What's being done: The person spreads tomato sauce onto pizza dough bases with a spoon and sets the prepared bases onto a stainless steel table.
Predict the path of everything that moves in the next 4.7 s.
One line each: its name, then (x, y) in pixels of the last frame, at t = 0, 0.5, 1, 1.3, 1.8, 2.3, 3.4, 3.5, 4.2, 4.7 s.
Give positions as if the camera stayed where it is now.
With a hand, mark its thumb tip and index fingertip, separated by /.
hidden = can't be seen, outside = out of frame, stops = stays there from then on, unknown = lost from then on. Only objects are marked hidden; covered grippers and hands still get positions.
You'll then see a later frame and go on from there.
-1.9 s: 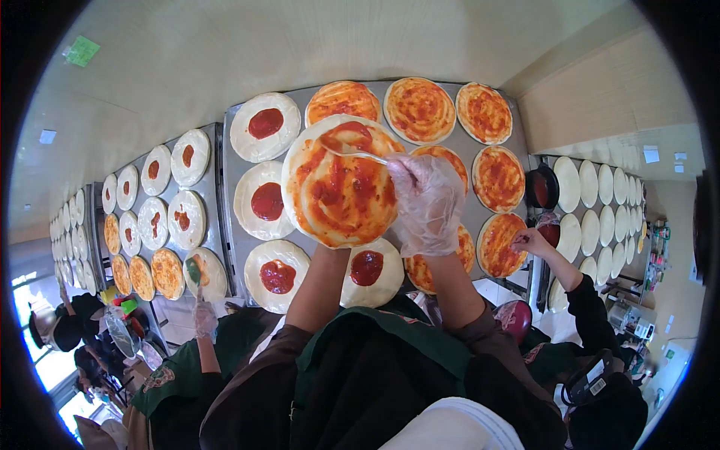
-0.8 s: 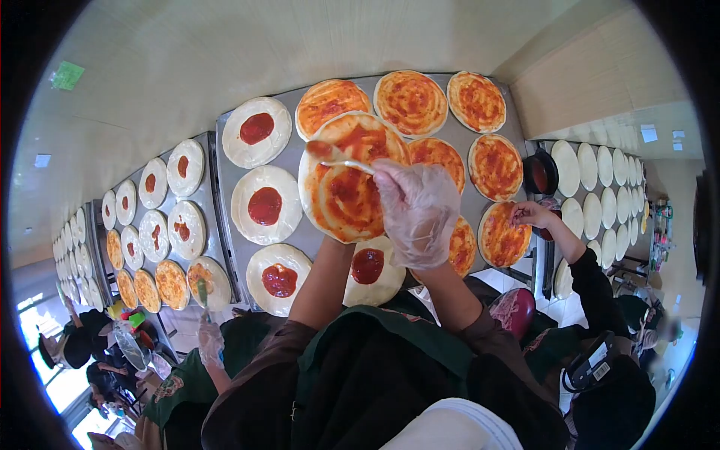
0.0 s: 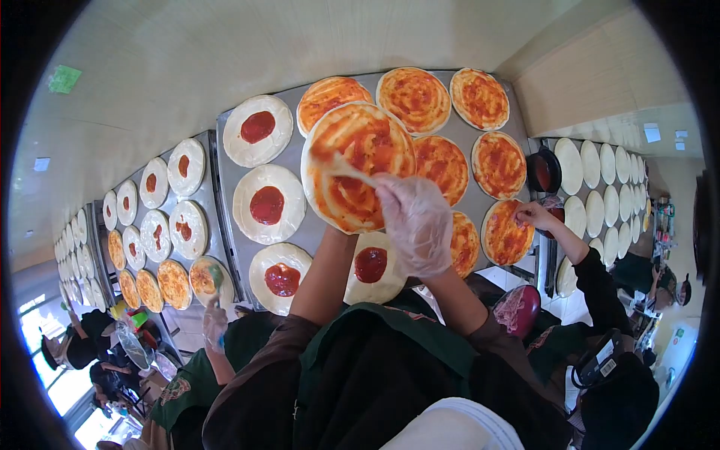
pale spoon: (349, 171) (345, 163) (346, 161) (370, 198) (386, 196) (384, 185) (371, 136) (343, 107) (330, 131) (297, 191)
right hand: (385, 187)/(385, 179) (378, 178)/(377, 171) (384, 168)/(385, 165) (404, 204)/(404, 199) (422, 204)/(420, 199) (421, 192)/(420, 186) (410, 132)/(411, 126) (383, 106)/(383, 103) (374, 130)/(372, 122) (339, 188)/(337, 183)

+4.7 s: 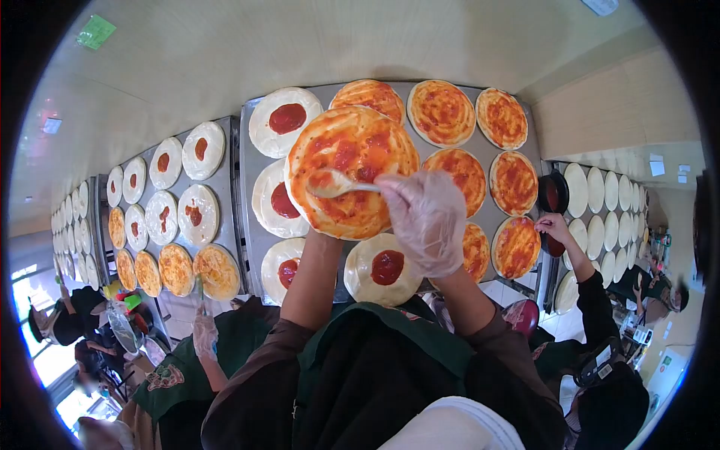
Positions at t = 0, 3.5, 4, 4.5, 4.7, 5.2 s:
pale spoon: (349, 186) (393, 189) (411, 135) (412, 173) (411, 187) (413, 189)
right hand: (392, 188)/(389, 183) (430, 197)/(428, 190) (441, 153)/(440, 148) (444, 187)/(438, 181) (437, 197)/(433, 193) (437, 200)/(434, 198)

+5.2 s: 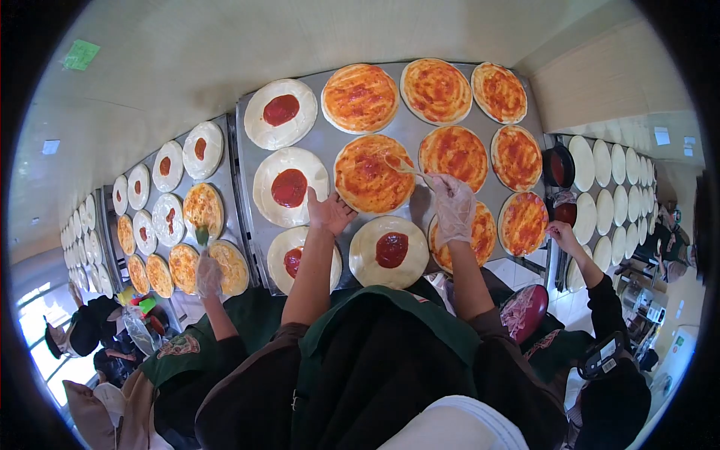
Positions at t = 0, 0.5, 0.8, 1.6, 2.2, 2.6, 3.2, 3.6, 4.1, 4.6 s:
pale spoon: (409, 170) (404, 257) (398, 267) (401, 271) (393, 267) (393, 270) (404, 268) (388, 268) (404, 269) (399, 261)
left hand: (307, 184)/(348, 182) (319, 254)/(344, 253) (333, 283)/(353, 285) (337, 285)/(367, 279) (329, 289)/(357, 281) (315, 302)/(340, 292) (317, 304)/(340, 294) (317, 304)/(341, 293) (317, 307)/(340, 296) (325, 302)/(348, 293)
right hand: (434, 180)/(432, 177) (422, 264)/(426, 263) (412, 272)/(416, 267) (417, 272)/(418, 269) (410, 265)/(413, 260) (410, 267)/(412, 262) (418, 268)/(420, 263) (404, 266)/(407, 260) (415, 269)/(417, 263) (416, 267)/(419, 262)

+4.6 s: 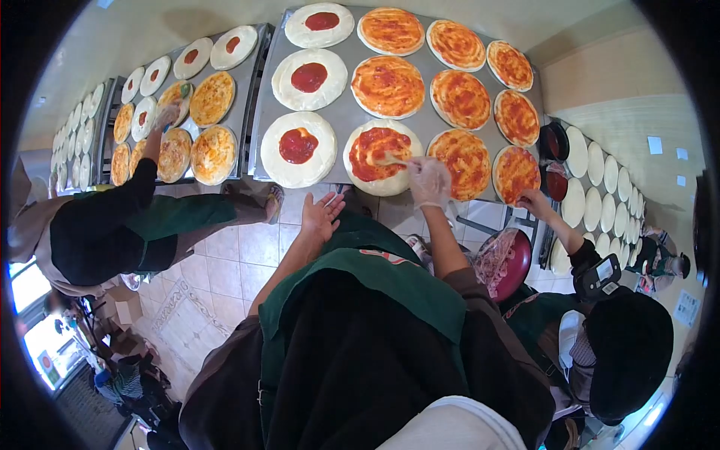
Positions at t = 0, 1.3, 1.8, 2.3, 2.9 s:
pale spoon: (396, 161) (381, 172) (411, 179) (416, 181) (406, 183)
pizza base with tomato sauce: (382, 156) (382, 156) (382, 156) (387, 156) (369, 163)
left hand: (308, 192)/(334, 192) (312, 190)/(338, 192) (320, 178)/(359, 181) (344, 157)/(374, 155) (346, 146)/(377, 136)
right hand: (412, 169)/(414, 168) (394, 173)/(398, 173) (422, 185)/(426, 180) (428, 189)/(430, 186) (426, 193)/(429, 193)

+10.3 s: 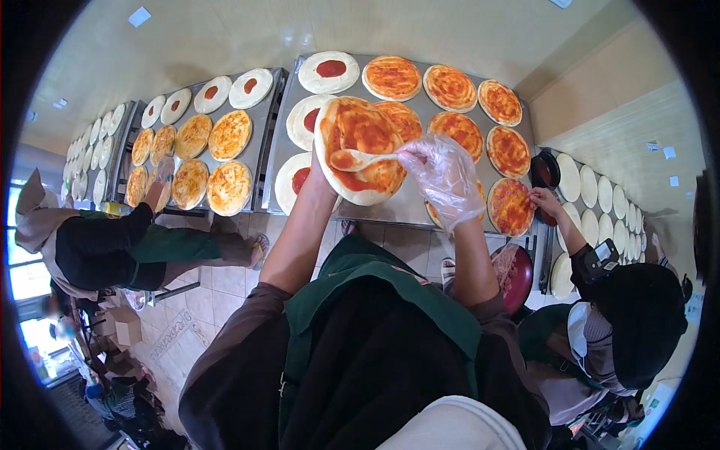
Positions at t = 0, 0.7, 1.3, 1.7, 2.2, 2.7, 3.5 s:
pale spoon: (369, 159) (398, 168) (418, 151) (419, 147) (397, 154) (344, 145) (331, 108)
pizza base with tomato sauce: (360, 151) (357, 135) (346, 127) (350, 129) (347, 139) (346, 147) (336, 143)
left hand: (335, 118)/(363, 113) (315, 112)/(347, 99) (300, 117)/(330, 98) (302, 118)/(331, 100) (304, 126)/(331, 108) (304, 130)/(332, 112) (308, 120)/(337, 112)
right hand: (402, 159)/(407, 154) (432, 178)/(435, 175) (442, 168)/(443, 164) (451, 157)/(453, 155) (421, 160)/(425, 159) (375, 150)/(380, 147) (356, 118)/(361, 115)

